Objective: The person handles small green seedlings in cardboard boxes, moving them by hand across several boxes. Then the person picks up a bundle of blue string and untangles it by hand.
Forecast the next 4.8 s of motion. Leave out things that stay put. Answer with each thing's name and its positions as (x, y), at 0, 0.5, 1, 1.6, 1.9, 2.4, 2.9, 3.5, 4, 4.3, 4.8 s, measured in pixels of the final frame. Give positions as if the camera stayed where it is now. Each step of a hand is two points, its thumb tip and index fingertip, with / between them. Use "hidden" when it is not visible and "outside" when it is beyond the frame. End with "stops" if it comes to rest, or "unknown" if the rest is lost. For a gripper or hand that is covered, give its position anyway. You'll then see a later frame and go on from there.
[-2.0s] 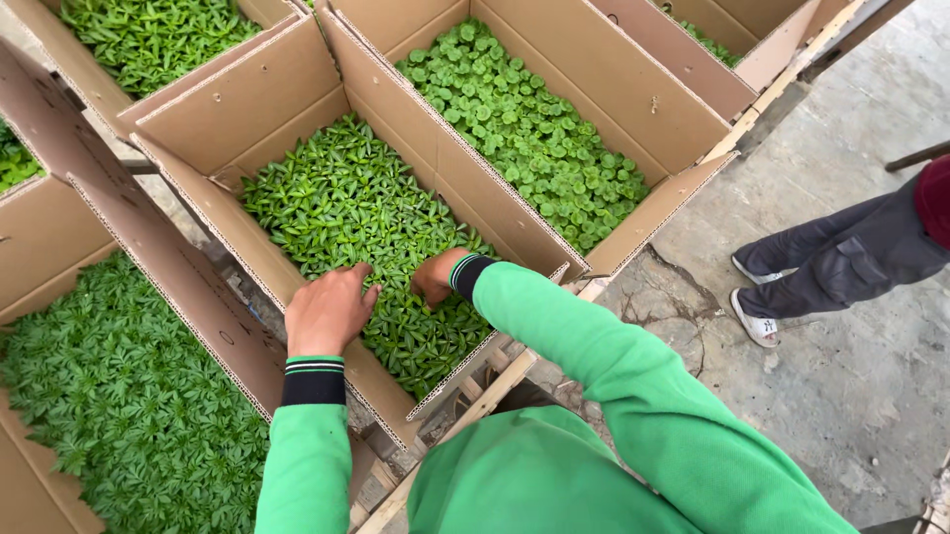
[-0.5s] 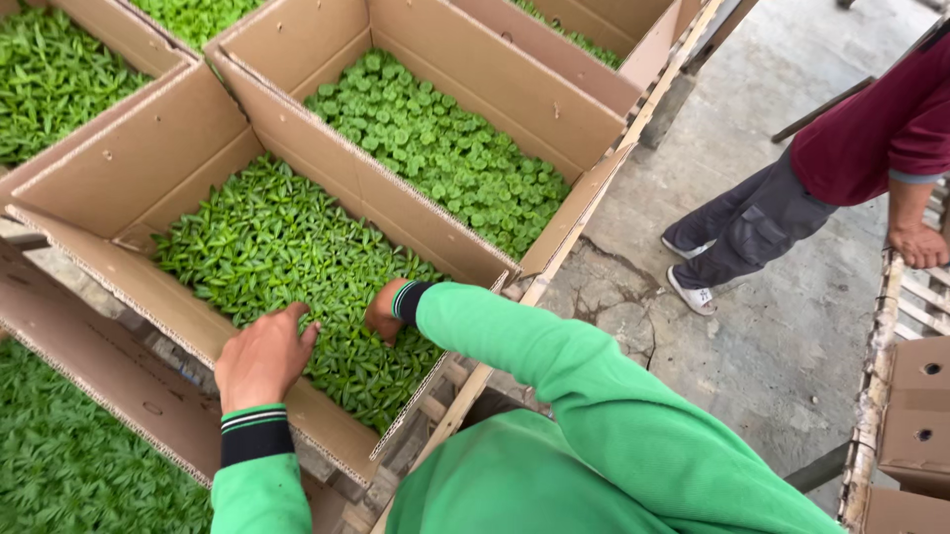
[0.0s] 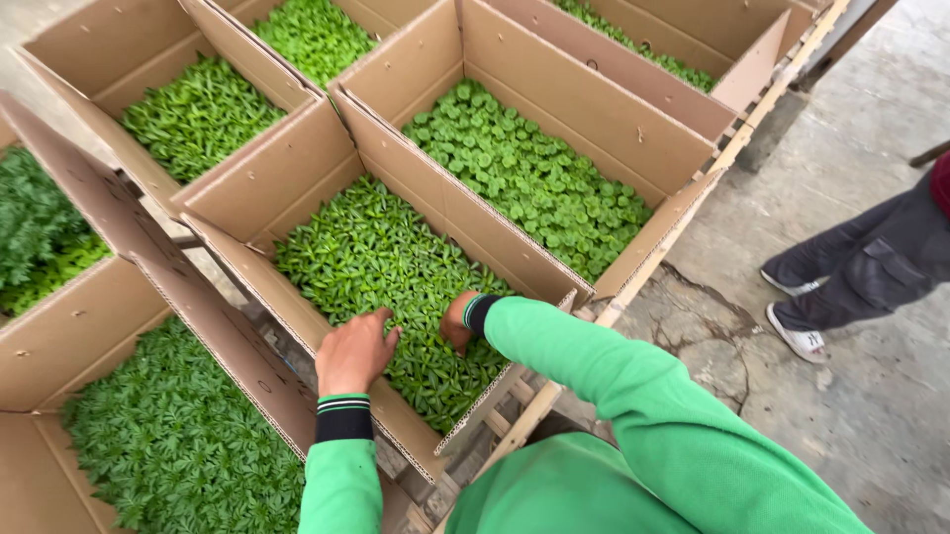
left hand: (398, 330)/(387, 316) (390, 328)/(380, 315) (401, 328)/(391, 314) (390, 328)/(380, 312) (389, 320)/(378, 306) (388, 309)/(377, 294) (401, 322)/(390, 310) (399, 325)/(388, 313) (397, 322)/(388, 311) (395, 323)/(385, 313) (391, 329)/(382, 319)
right hand: (464, 358)/(452, 342) (454, 357)/(435, 338) (457, 353)/(444, 339) (443, 349)/(444, 341) (439, 330)/(445, 322) (434, 325)/(441, 323) (435, 330)/(413, 304) (434, 322)/(415, 289) (444, 323)/(418, 302) (459, 316)/(419, 310) (466, 324)/(430, 325)

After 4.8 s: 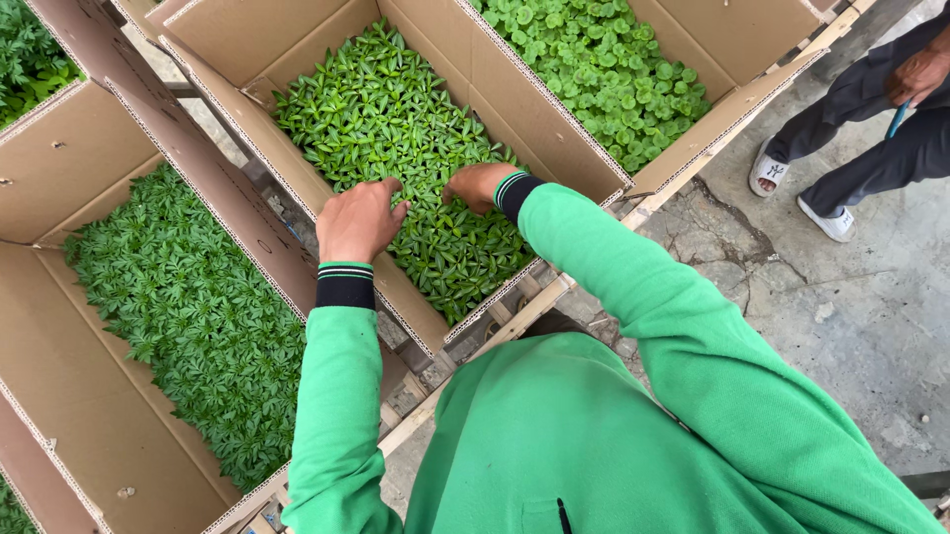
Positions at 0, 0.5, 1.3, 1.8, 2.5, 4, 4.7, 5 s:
right hand: (487, 205)/(446, 202) (492, 211)/(467, 209) (485, 218)/(464, 205) (477, 217)/(457, 204) (468, 223)/(452, 208) (493, 224)/(476, 234) (483, 205)/(462, 216) (489, 214)/(468, 222)

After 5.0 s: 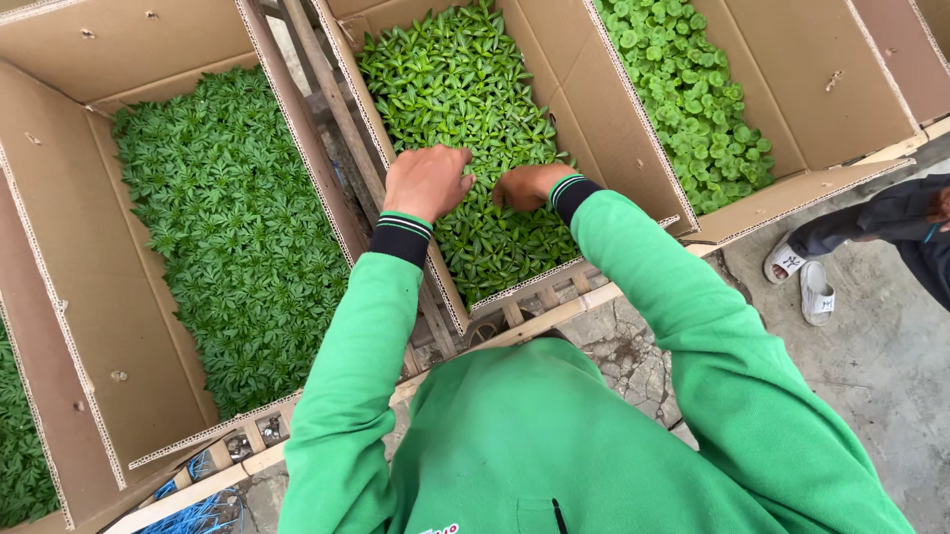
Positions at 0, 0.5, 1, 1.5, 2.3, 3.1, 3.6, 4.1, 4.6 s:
left hand: (470, 179)/(459, 169) (474, 179)/(459, 170) (474, 176)/(460, 167) (473, 175)/(459, 166) (476, 170)/(462, 159) (480, 169)/(471, 155) (484, 172)/(475, 156) (478, 170)/(469, 152) (471, 171)/(465, 151)
right hand: (524, 204)/(498, 205) (531, 215)/(495, 211) (523, 224)/(493, 206) (519, 226)/(490, 204) (515, 233)/(492, 205) (509, 232)/(493, 201) (510, 230)/(505, 220) (498, 222)/(504, 213) (501, 222)/(506, 210)

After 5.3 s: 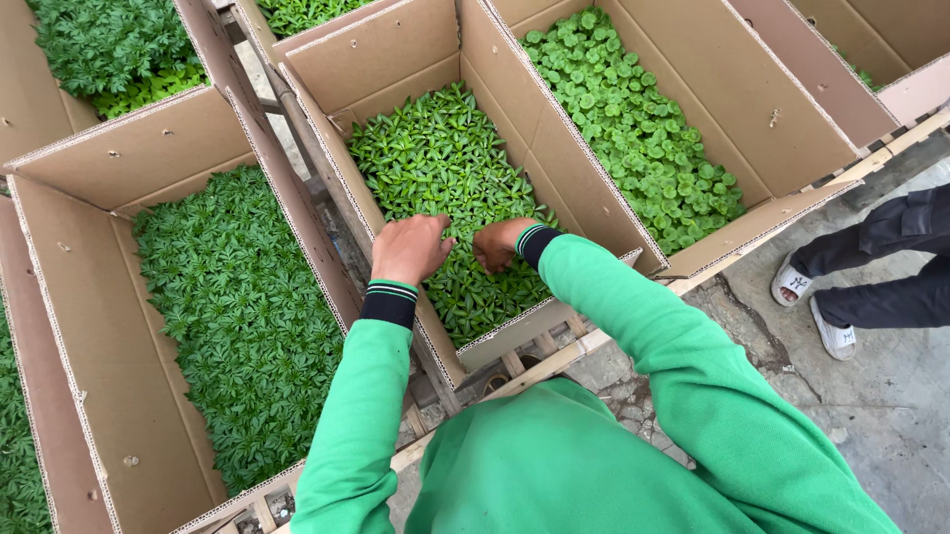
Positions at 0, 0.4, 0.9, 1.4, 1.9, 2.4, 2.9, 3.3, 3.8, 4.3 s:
left hand: (452, 242)/(441, 229) (450, 242)/(441, 227) (445, 236)/(435, 222) (438, 230)/(429, 218) (434, 221)/(432, 202) outside outside outside outside outside
right hand: (492, 274)/(494, 268) (490, 272)/(490, 265) (491, 272)/(492, 265) (499, 271)/(497, 268) (498, 298)/(498, 292) (547, 395)/(534, 381) outside/(503, 529) outside outside outside

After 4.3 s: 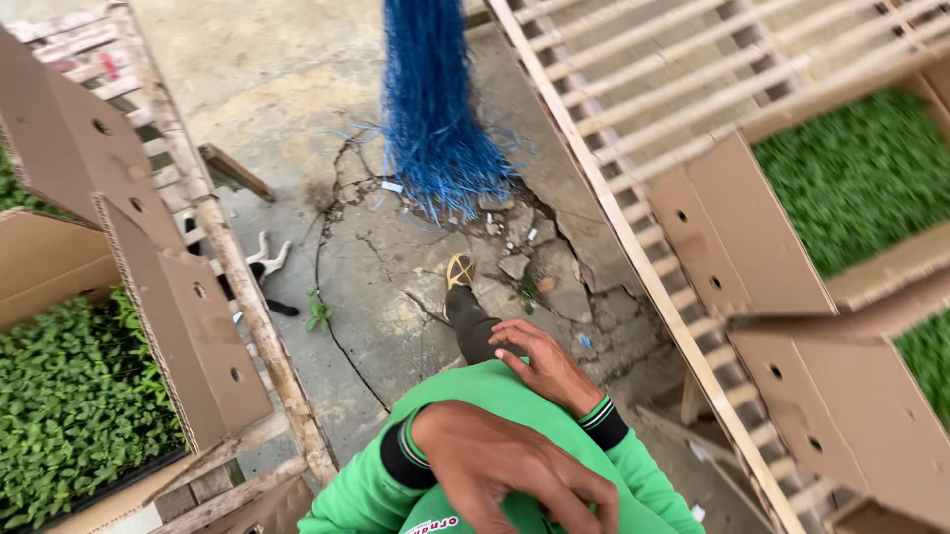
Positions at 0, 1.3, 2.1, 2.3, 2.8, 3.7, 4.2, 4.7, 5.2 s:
bundle of blue plastic string: (430, 96) outside outside outside outside outside outside outside outside
left hand: outside (330, 32)/(347, 14) outside outside outside outside unknown
right hand: (499, 354)/(495, 340) outside (345, 22)/(354, 9) (352, 23)/(360, 14) outside outside outside outside outside

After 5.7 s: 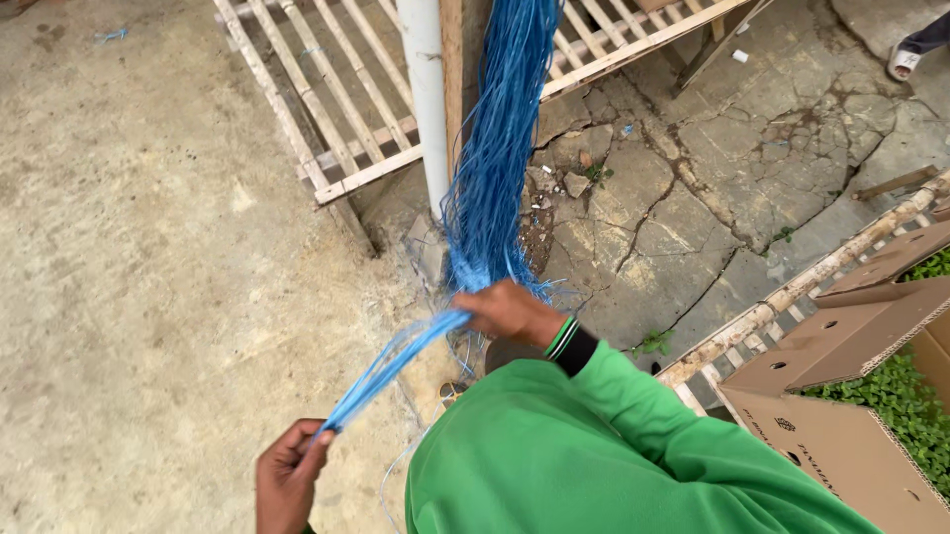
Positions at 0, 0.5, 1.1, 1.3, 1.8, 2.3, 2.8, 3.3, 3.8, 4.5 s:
bundle of blue plastic string: (494, 163) (508, 175) (478, 194) (467, 185) (463, 186) (475, 182) (483, 193) (507, 190) (483, 183) (531, 198)
left hand: (324, 436)/(329, 438) (274, 470)/(293, 463) (288, 342)/(317, 375) (260, 351)/(294, 388) (194, 396)/(238, 411) (162, 504)/(185, 507) (406, 393)/(400, 390) (274, 517)/(243, 515) (337, 432)/(317, 418) (377, 401)/(366, 387)
right hand: (469, 321)/(462, 308) (554, 218)/(560, 220) (443, 374)/(456, 360) (454, 359)/(463, 354) (474, 341)/(473, 332) (485, 320)/(480, 301) (432, 377)/(418, 368) (564, 267)/(539, 220) (511, 129)/(530, 90) (550, 230)/(555, 227)

